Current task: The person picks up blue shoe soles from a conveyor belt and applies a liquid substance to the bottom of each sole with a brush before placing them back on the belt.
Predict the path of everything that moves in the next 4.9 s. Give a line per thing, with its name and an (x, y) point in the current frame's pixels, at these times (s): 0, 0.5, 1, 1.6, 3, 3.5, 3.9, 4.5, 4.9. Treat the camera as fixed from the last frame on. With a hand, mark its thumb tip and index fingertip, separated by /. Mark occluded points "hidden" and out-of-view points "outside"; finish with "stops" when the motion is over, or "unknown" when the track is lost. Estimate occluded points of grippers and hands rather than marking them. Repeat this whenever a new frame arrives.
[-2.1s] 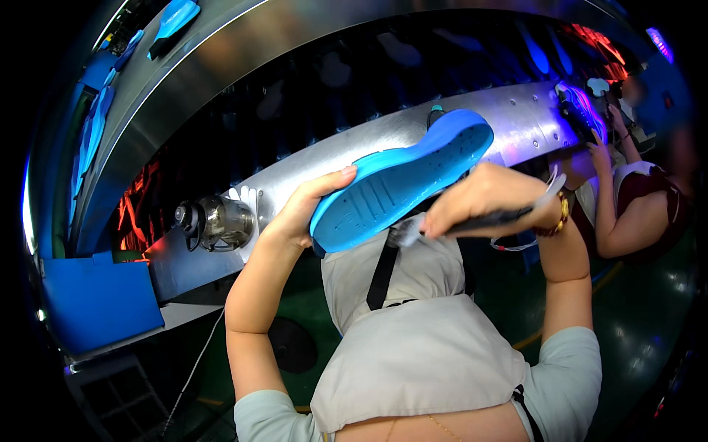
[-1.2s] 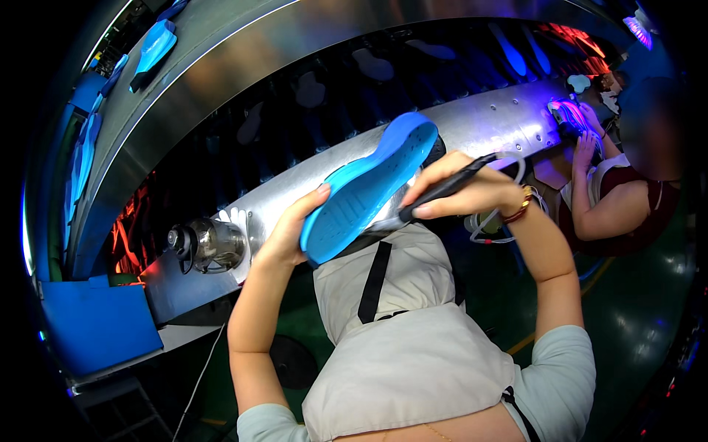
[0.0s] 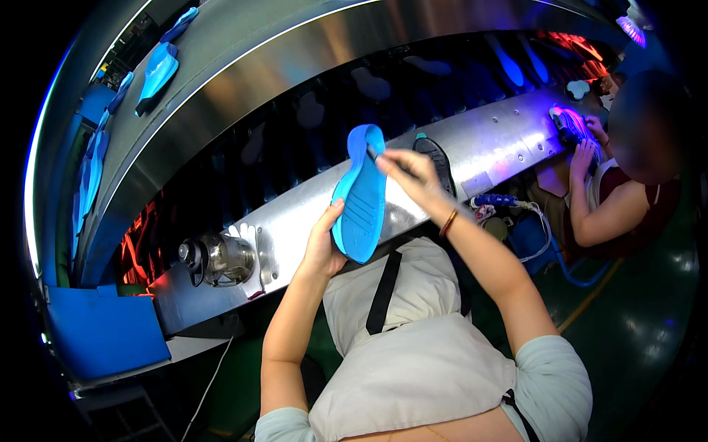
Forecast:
black glue brush with tube: (396, 168) (437, 190) (454, 191) (455, 203) (426, 179) (404, 154) (415, 244) (416, 174) (423, 216)
blue shoe sole: (361, 197) (251, 62) (212, 28) stops
blue shoe sole: hidden outside outside outside (391, 208) (392, 214) (348, 202) (380, 207) (372, 195)
left hand: (339, 198)/(359, 194) (193, 119)/(247, 74) outside outside (355, 214)/(408, 203) (343, 212)/(398, 196) (308, 209)/(357, 185) (324, 202)/(386, 180) (310, 198)/(361, 168)
right hand: (384, 163)/(386, 155) (481, 166)/(446, 178) (477, 177)/(451, 183) (479, 187)/(454, 196) (437, 179)/(428, 167) (392, 159)/(387, 150) (400, 247)/(391, 238) (405, 195)/(394, 183) (415, 223)/(402, 209)

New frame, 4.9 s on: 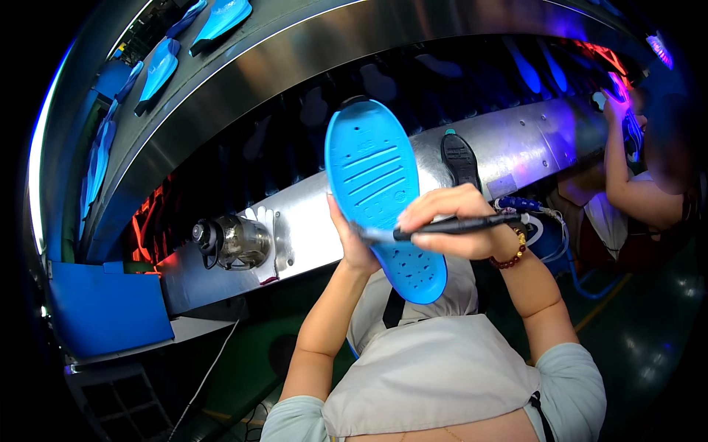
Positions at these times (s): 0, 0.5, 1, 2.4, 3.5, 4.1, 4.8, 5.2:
black glue brush with tube: (434, 229) (437, 223) (449, 205) (471, 230) (474, 222) (441, 284) (471, 232) (460, 205)
blue shoe sole: (383, 201) (327, 163) (315, 155) (434, 187) (357, 197) (370, 198) (349, 180) (337, 156)
left hand: (319, 197)/(374, 168) (273, 189)/(342, 131) (248, 186)/(316, 118) (389, 203)/(412, 189) (302, 192)/(343, 177) (312, 178)/(371, 157) (276, 169)/(337, 132) (263, 148)/(322, 107)
right hand: (425, 235)/(413, 220) (437, 236)/(426, 223) (447, 228)/(437, 212) (471, 245)/(455, 237) (476, 236)/(466, 217) (437, 277)/(432, 273) (462, 251)/(451, 236) (465, 214)/(454, 197)

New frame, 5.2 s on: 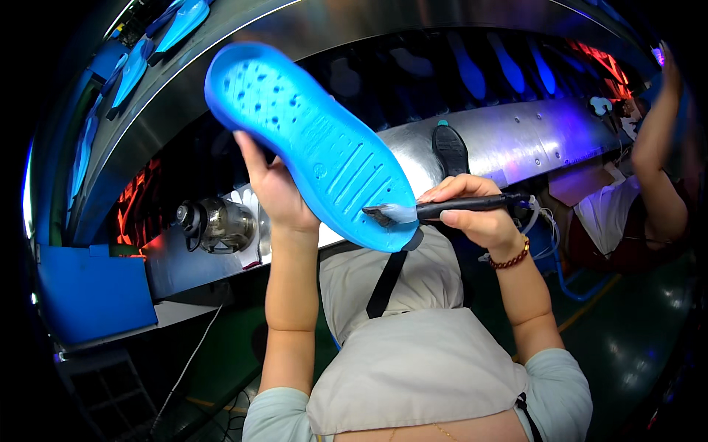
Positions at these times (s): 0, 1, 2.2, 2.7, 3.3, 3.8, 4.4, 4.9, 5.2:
black glue brush with tube: (440, 208) (422, 243) (485, 202) (465, 126) (467, 200) (463, 211) (474, 196) (512, 173) (457, 141)
blue shoe sole: (314, 149) (361, 112) (398, 198) (394, 175) outside outside stops
blue shoe sole: hidden hidden hidden outside outside outside outside (411, 164) (416, 180)
left hand: (236, 143)/(299, 98) (300, 150)/(338, 126) (360, 186)/(373, 191) (355, 167)/(392, 171) (211, 7)/outside outside (301, 28)/(326, 22) (376, 160)/(420, 158) (358, 162)/(431, 158)
right hand: (446, 217)/(434, 199) (413, 260)/(404, 245) (473, 218)/(457, 205) (456, 128)/(456, 117) (469, 198)/(460, 192) (464, 207)/(455, 203) (464, 197)/(461, 186) (511, 179)/(506, 167) (459, 140)/(452, 132)

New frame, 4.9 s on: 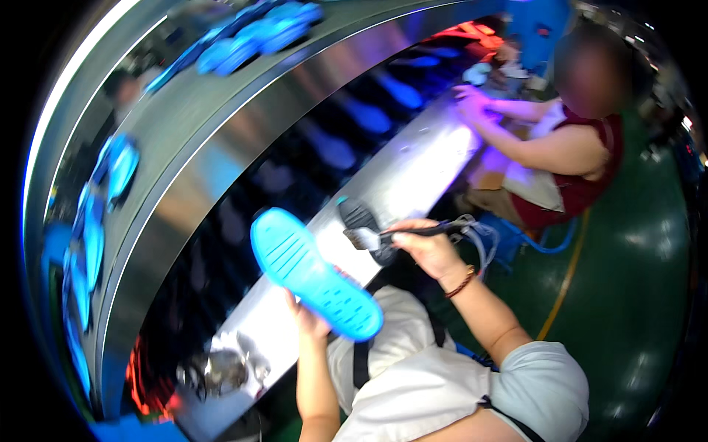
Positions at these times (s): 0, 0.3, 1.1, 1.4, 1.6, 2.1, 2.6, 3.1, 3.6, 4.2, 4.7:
black glue brush with tube: (396, 233) (335, 240) (360, 302) (340, 305) (328, 288) (342, 298) (375, 324) (346, 304) (368, 330) (394, 315) (371, 285)
blue shoe sole: (314, 274) (323, 287) (297, 292) (314, 296) (311, 293) (271, 298) (254, 303) (237, 291) (305, 268) (332, 312) (309, 306)
left hand: (284, 290)/(320, 263) (273, 298)/(325, 261) (255, 306)/(293, 270) (265, 310)/(302, 269) (259, 311)/(294, 267) (231, 328)/(265, 269) (215, 337)/(241, 275) (224, 339)/(252, 271) (269, 312)/(299, 286) (295, 318)/(323, 307) (256, 331)/(278, 314)
right hand: (398, 240)/(388, 232) (335, 239)/(327, 234) (355, 317)/(345, 310) (335, 321)/(319, 313) (329, 300)/(315, 292) (343, 312)/(328, 302) (379, 333)/(361, 330) (353, 309)/(339, 301) (372, 343)/(352, 343) (396, 328)/(378, 332) (379, 298)/(361, 293)

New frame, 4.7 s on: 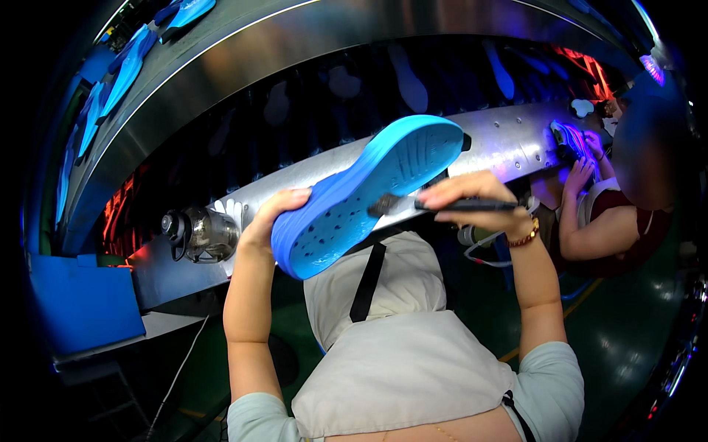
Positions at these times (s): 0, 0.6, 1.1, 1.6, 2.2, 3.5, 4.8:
black glue brush with tube: (445, 204) (407, 198) (410, 243) (426, 230) (426, 212) (422, 234) (421, 185)
blue shoe sole: (365, 196) (363, 194) (346, 195) (318, 171) (302, 140) (397, 141) (394, 170)
left hand: (296, 191)/(326, 190) (312, 170)/(370, 159) (288, 171)/(355, 144) (250, 161)/(314, 123) (228, 125)/(296, 89) (321, 154)/(365, 146) (370, 176)/(386, 175)
right hand: (443, 222)/(432, 206) (397, 203)/(393, 191) (394, 250)/(388, 238) (419, 247)/(411, 232) (435, 216)/(422, 201) (415, 248)/(407, 235) (395, 187)/(399, 196)

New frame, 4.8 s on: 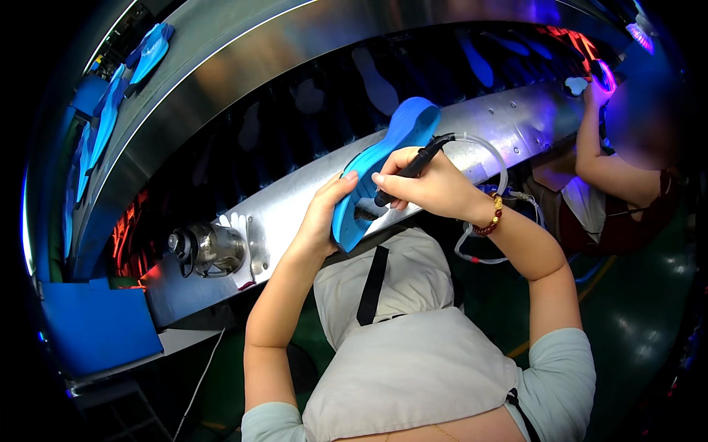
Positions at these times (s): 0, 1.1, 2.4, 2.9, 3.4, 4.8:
black glue brush with tube: (404, 177) (440, 198) (451, 197) (480, 188) (478, 154) (417, 204)
blue shoe sole: (382, 166) (319, 95) (215, 8) stops
blue shoe sole: hidden outside outside outside (327, 153) (381, 191)
left hand: (354, 174)/(372, 172) (234, 137)/(276, 105) outside outside (284, 188)/(357, 159) (321, 179)/(374, 156)
right hand: (378, 181)/(384, 190) (461, 189)/(445, 188) (455, 193)/(447, 191) (476, 190)/(474, 179) (489, 157)/(483, 149) (402, 223)/(391, 207)

